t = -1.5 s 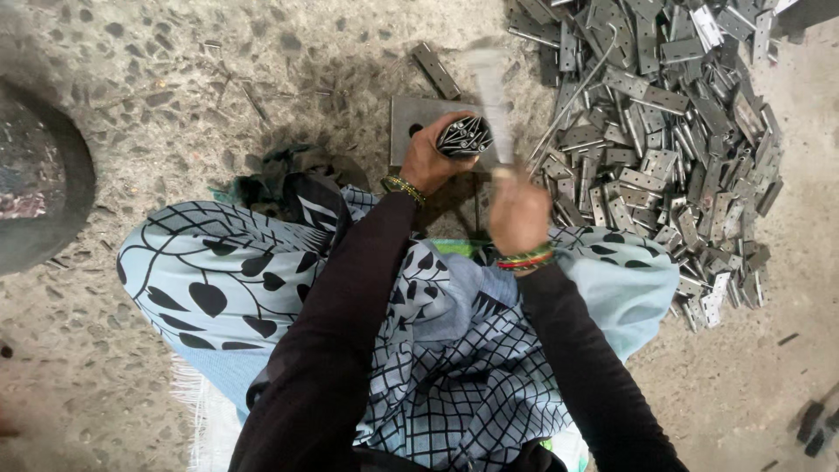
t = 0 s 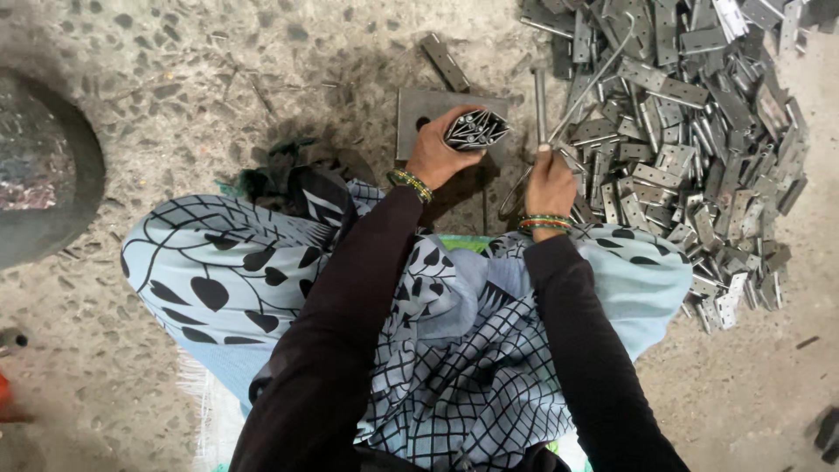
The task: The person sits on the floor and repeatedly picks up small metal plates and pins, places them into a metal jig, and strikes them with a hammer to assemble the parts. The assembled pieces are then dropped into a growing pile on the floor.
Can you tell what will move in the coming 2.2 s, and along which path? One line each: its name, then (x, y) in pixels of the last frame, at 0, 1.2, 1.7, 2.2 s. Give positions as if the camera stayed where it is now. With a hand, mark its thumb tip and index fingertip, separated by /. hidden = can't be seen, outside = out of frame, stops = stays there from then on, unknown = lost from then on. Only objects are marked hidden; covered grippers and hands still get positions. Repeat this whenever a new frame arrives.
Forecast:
long steel bolt used as a hammer: (541, 118) (504, 153) (523, 172) (523, 172)
bundle of metal hinges: (475, 128) hidden outside hidden
right hand: (544, 146)/(545, 158) (485, 147)/(499, 117) (435, 169)/(446, 127) (432, 164)/(438, 135)

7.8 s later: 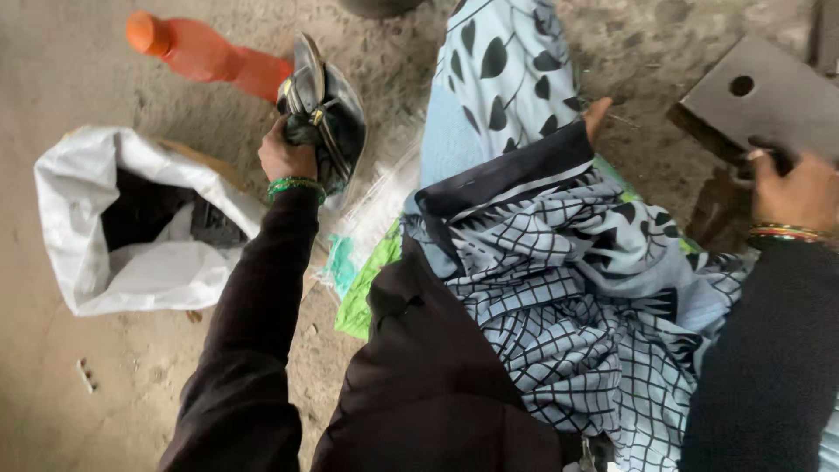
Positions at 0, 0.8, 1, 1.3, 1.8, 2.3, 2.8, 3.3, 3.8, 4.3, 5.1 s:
pair of black sandals: (321, 118) (451, 98) stops
bundle of metal hinges: hidden hidden hidden hidden hidden hidden hidden outside outside (828, 192) outside
left hand: (305, 129)/(291, 117) (417, 111)/(382, 56) (685, 48)/outside outside (778, 330)/outside (774, 357)/outside outside outside outside outside/(817, 183) outside
right hand: (759, 166)/(770, 155) outside outside outside (808, 440)/outside outside outside outside outside outside outside

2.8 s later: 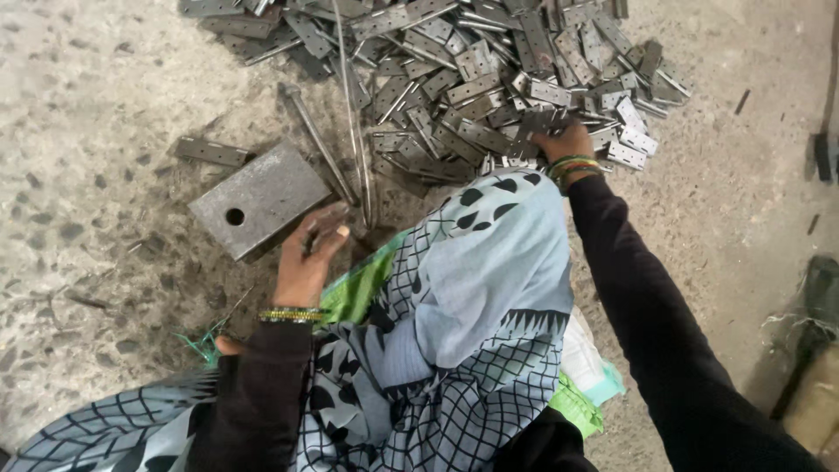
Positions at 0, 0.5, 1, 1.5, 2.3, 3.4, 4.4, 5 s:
bundle of metal hinges: hidden (291, 213) (274, 210) (253, 226) (267, 218) (280, 211) (291, 196) (281, 197)
metal hinge: hidden (486, 91) (440, 78) (302, 178) (288, 194) hidden hidden hidden
left hand: (348, 231)/(342, 204) (286, 196)/(284, 190) (255, 196)/(272, 179) (249, 210)/(251, 216) (263, 205)/(261, 209) (290, 190)/(292, 184) (299, 189)/(300, 178) (283, 192)/(289, 179)
right hand: (528, 135)/(549, 133) (484, 143)/(487, 113) (443, 106)/(461, 80) (326, 193)/(325, 175) (305, 190)/(313, 182) (508, 93)/(511, 65) (355, 149)/(359, 133) (474, 153)/(483, 115)

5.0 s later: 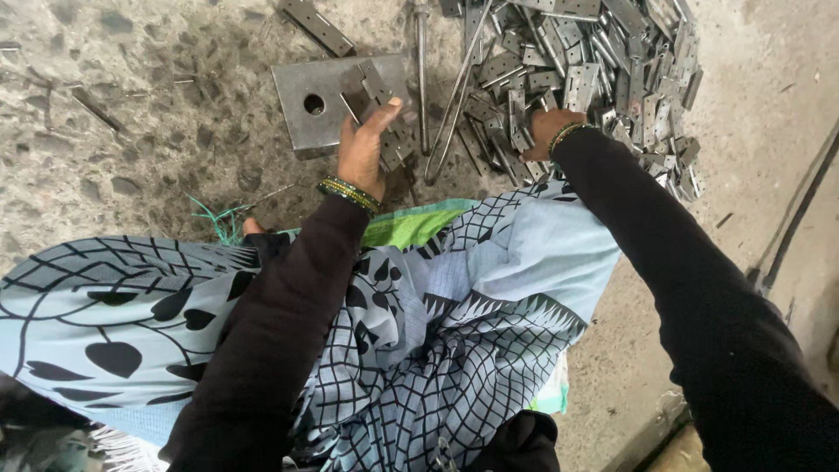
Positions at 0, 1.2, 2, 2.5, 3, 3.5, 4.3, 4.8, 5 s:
bundle of metal hinges: (376, 111) (348, 114) (322, 121) (304, 112) (227, 102) (252, 105) (326, 114) (319, 108) (325, 102)
metal hinge: hidden (499, 100) (392, 91) (353, 116) hidden hidden hidden hidden hidden
metal hinge: hidden (248, 32) (248, 32) (248, 32) (261, 0) (382, 6) (374, 115) (378, 107) (381, 85)
left hand: (394, 106)/(382, 99) (365, 109)/(362, 106) (342, 110)/(319, 121) (325, 95)/(306, 101) (240, 75)/(240, 85) (267, 81)/(249, 78) (358, 107)/(322, 110) (354, 104)/(339, 97) (355, 97)/(332, 96)
right hand: (522, 160)/(542, 131) (481, 110)/(492, 95) (414, 103)/(417, 96) (352, 114)/(347, 104) (267, 38)/(245, 12) (380, 40)/(378, 14) (378, 129)/(382, 117) (402, 107)/(401, 107) (402, 95)/(399, 80)

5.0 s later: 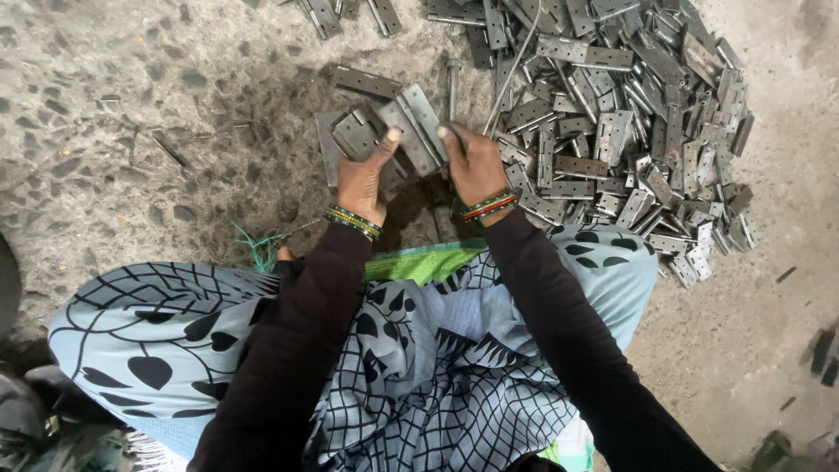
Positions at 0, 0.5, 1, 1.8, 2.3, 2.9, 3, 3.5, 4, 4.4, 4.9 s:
bundle of metal hinges: (364, 142) (370, 139) (364, 149) (359, 153) (361, 140) (375, 141) (372, 139) (358, 133) (354, 141) (359, 138) (356, 126)
metal hinge: hidden hidden (499, 73) (408, 141) (393, 162) hidden hidden hidden hidden hidden hidden
metal hinge: hidden hidden hidden hidden hidden (557, 81) (558, 80) (498, 95) (426, 147) (393, 155) hidden
left hand: (392, 139)/(371, 135) (373, 138)/(370, 129) (380, 132)/(370, 122) (382, 139)/(357, 146) (382, 145)/(370, 136) (378, 134)/(379, 122) (381, 135)/(381, 126) (364, 124)/(355, 116) (375, 132)/(362, 121) (383, 138)/(376, 133) (395, 138)/(371, 116)
right hand: (435, 139)/(434, 123) (566, 104)/(593, 83) (524, 73)/(511, 78) (427, 144)/(430, 143) (389, 196)/(387, 171) (548, 96)/(584, 78) (546, 102)/(577, 94) (498, 117)/(490, 101) (448, 136)/(447, 137) (388, 192)/(389, 158) (445, 161)/(470, 143)

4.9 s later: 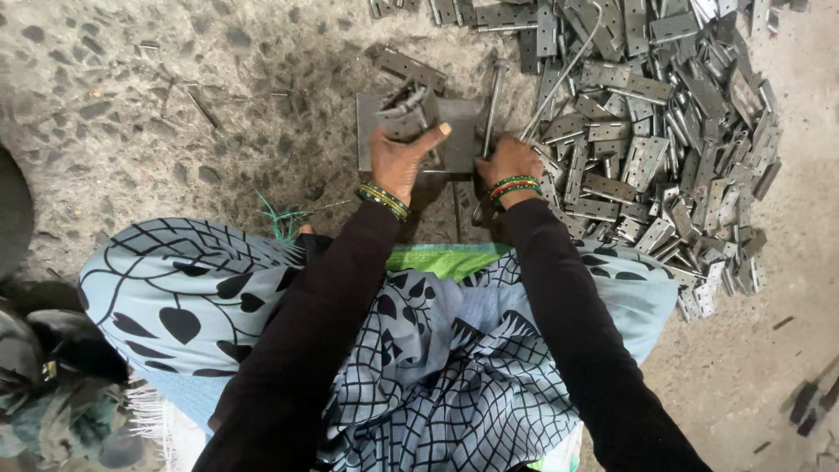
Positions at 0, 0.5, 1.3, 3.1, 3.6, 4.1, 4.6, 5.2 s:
long steel bolt used as a hammer: (492, 115) (619, 44) (452, 143) (534, 157) stops
bundle of metal hinges: (408, 115) (433, 122) (431, 133) hidden hidden hidden hidden hidden
metal hinge: hidden hidden hidden (617, 137) (562, 127) (442, 143) (439, 150) (408, 124)
left hand: (445, 132)/(423, 107) (456, 150)/(442, 105) (450, 152)/(437, 106) (93, 116)/(31, 69) (416, 173)/(411, 145) (422, 154)/(400, 149) (423, 149)/(422, 143) (403, 107)/(413, 101)
right hand: (482, 164)/(509, 149) (585, 134)/(563, 138) (483, 174)/(477, 193) (587, 190)/(597, 170) (578, 142)/(593, 122) (457, 172)/(454, 132) (452, 162)/(448, 158) (567, 173)/(564, 130)

